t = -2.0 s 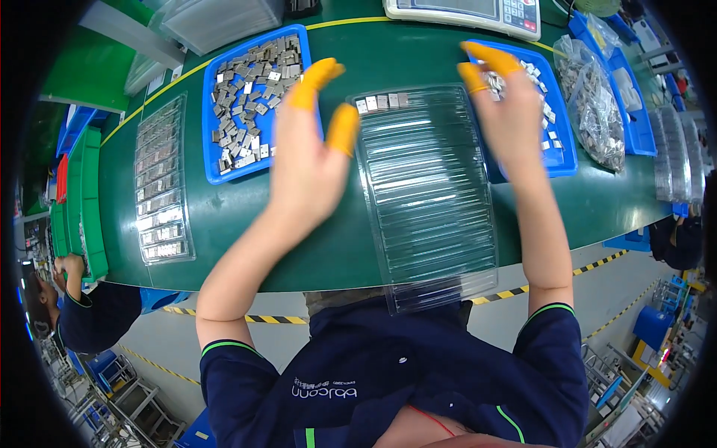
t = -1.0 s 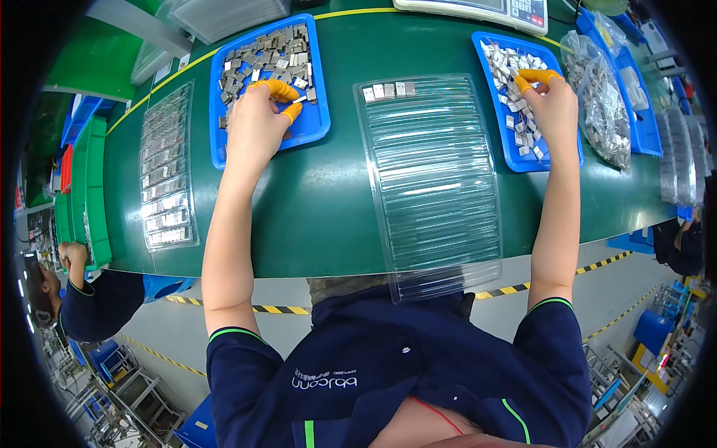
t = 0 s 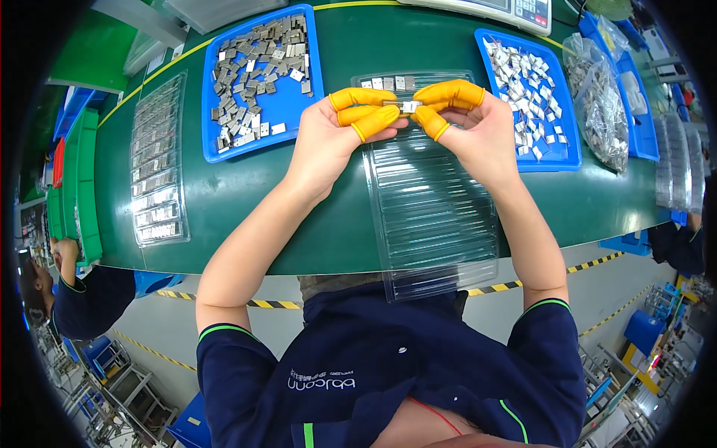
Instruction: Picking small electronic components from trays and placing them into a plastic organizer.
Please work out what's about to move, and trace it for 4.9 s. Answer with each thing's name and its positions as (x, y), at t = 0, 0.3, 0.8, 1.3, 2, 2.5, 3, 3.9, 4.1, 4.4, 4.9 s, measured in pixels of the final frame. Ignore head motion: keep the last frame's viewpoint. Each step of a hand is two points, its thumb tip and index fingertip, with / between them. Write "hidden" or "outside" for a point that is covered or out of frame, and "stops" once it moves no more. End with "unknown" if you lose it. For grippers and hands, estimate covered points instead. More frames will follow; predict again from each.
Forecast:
small metal connector shell: (393, 105) (398, 111) (400, 115) (422, 83) stops
left hand: (389, 112)/(391, 98) (388, 119)/(388, 99) (391, 122)/(389, 105) (346, 92)/(352, 60) (283, 85)/(273, 80) (274, 64)/(269, 60) (266, 56)/(273, 50) unknown
right hand: (422, 117)/(422, 95) (421, 122)/(414, 99) (411, 121)/(404, 107) (441, 90)/(444, 80) (515, 85)/(523, 82) (529, 77)/(533, 73) (530, 87)/(530, 79) unknown

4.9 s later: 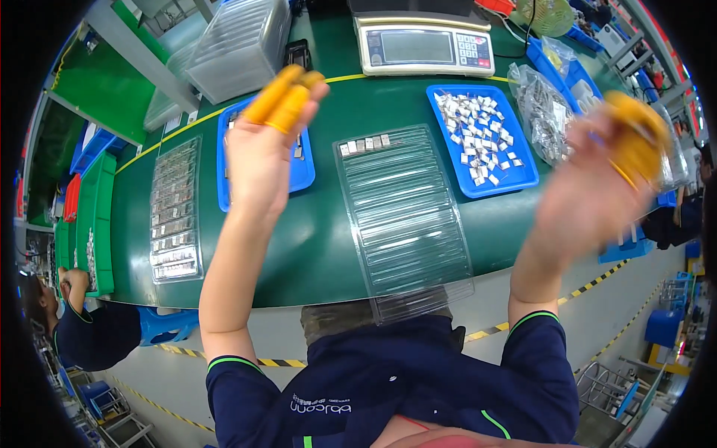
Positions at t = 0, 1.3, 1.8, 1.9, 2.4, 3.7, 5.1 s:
small metal connector shell: hidden (368, 158) (364, 160) (365, 163) (370, 165) (381, 136) (381, 136)
left hand: (286, 105)/(286, 77) (358, 169)/(358, 153) (356, 168)/(358, 152) (353, 169)/(358, 156) (362, 173)/(368, 160) (291, 162)/(279, 151) (342, 177)/(340, 163)
right hand: (605, 149)/(614, 104) (388, 156)/(385, 145) (381, 164)/(380, 150) (384, 165)/(380, 153) (380, 170)/(377, 160) (469, 134)/(473, 127) (374, 170)/(373, 160)

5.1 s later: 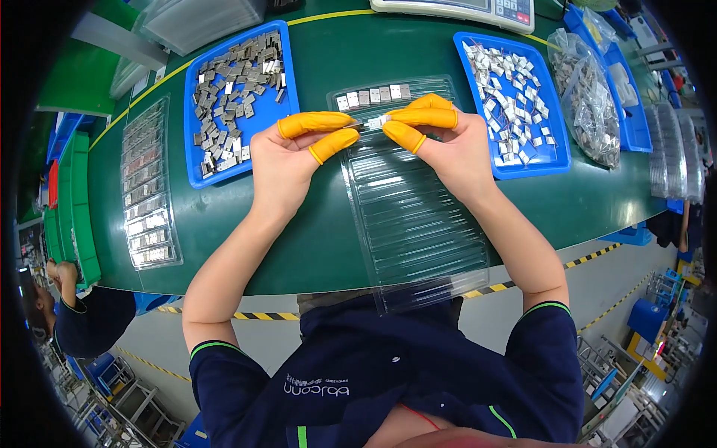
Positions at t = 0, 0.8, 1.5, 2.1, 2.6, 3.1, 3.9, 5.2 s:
small metal connector shell: (357, 125) (374, 167) (420, 90) (415, 86) stops
small metal connector shell: hidden hidden hidden hidden (287, 81) (370, 102) (371, 122) (420, 87)
small white connector insert: hidden hidden hidden hidden (501, 63) (414, 90) (388, 118) hidden
left hand: (347, 141)/(345, 121) (358, 173)/(363, 152) (351, 154)/(361, 141) (274, 106)/(266, 93) (284, 94)/(281, 76) (365, 116)/(363, 97) (363, 133)/(358, 113) (382, 151)/(375, 108)
right hand: (391, 134)/(390, 120) (379, 179)/(370, 151) (427, 94)/(430, 86) (498, 95)/(506, 88) (511, 66)/(510, 51) (422, 98)/(414, 75) (403, 123)/(403, 103) (427, 101)/(431, 89)

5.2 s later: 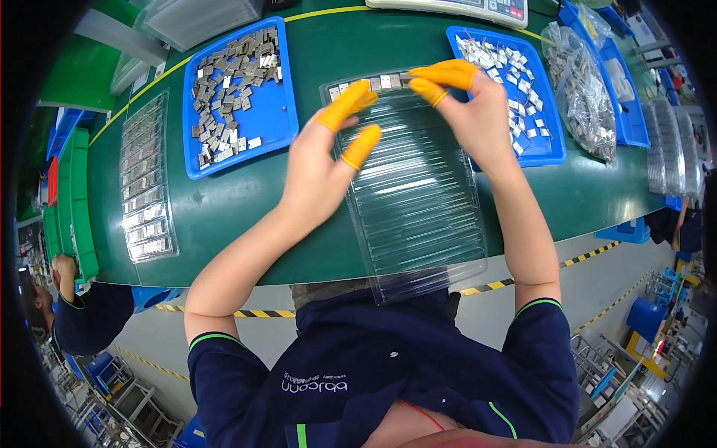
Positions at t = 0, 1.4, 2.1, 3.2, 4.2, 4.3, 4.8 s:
left hand: (376, 141)/(369, 99) (382, 173)/(387, 143) (384, 179)/(388, 149) (384, 170)/(381, 125) (376, 150)/(369, 109) (380, 155)/(372, 111) (383, 179)/(383, 138)
right hand: (421, 92)/(425, 80) (388, 149)/(381, 87) (378, 170)/(364, 103) (379, 154)/(372, 96) (397, 127)/(382, 86) (389, 139)/(378, 90) (375, 162)/(367, 103)

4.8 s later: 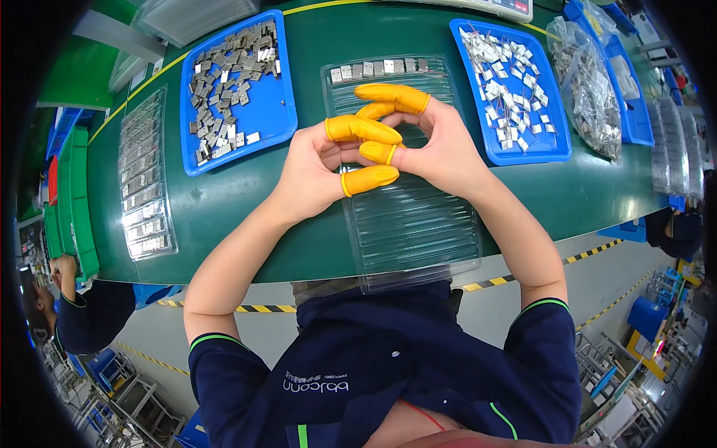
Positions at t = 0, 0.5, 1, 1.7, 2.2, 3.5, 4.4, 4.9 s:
left hand: (383, 174)/(384, 132) (383, 176)/(386, 138) (389, 172)/(391, 139) (400, 182)/(400, 153) (402, 186)/(401, 155) (387, 181)/(391, 150) (252, 81)/(244, 70) (269, 90)/(254, 89)
right hand: (376, 157)/(367, 96) (379, 159)/(366, 100) (387, 157)/(365, 105) (383, 161)/(358, 111) (368, 168)/(357, 100) (375, 165)/(358, 108) (510, 101)/(509, 89) (516, 79)/(521, 59)

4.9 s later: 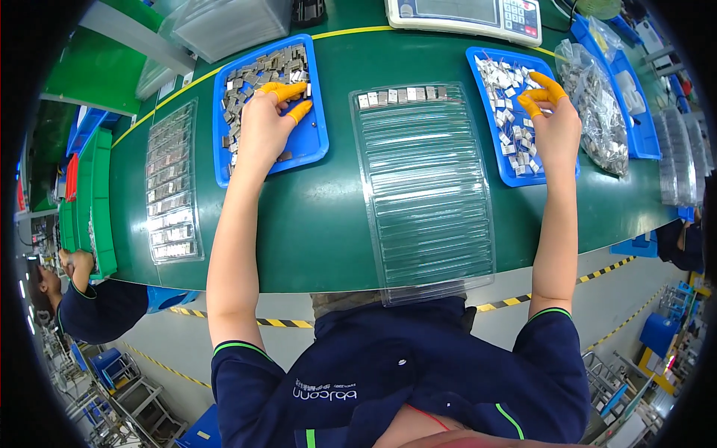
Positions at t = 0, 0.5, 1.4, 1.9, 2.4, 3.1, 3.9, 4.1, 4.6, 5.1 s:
small metal connector shell: hidden (308, 95) (386, 143) (391, 146) (399, 153) (396, 144) (402, 160) (404, 173) (426, 117) hidden
small white connector insert: hidden (531, 74) (423, 117) (406, 135) (409, 152) (404, 136) hidden hidden hidden hidden
left hand: (298, 111)/(283, 109) (315, 104)/(303, 90) (386, 156)/(389, 139) (388, 158)/(387, 137) (390, 164)/(391, 141) (389, 150)/(394, 131) (395, 166)/(399, 146) (400, 176)/(404, 162) (416, 105)/(412, 92) (444, 135)/(436, 87)
right hand: (528, 103)/(532, 84) (537, 76)/(542, 58) (430, 129)/(431, 111) (420, 143)/(418, 123) (418, 158)/(414, 141) (420, 153)/(417, 133) (419, 167)/(412, 155) (418, 181)/(412, 171) (443, 127)/(445, 110) (480, 95)/(475, 82)

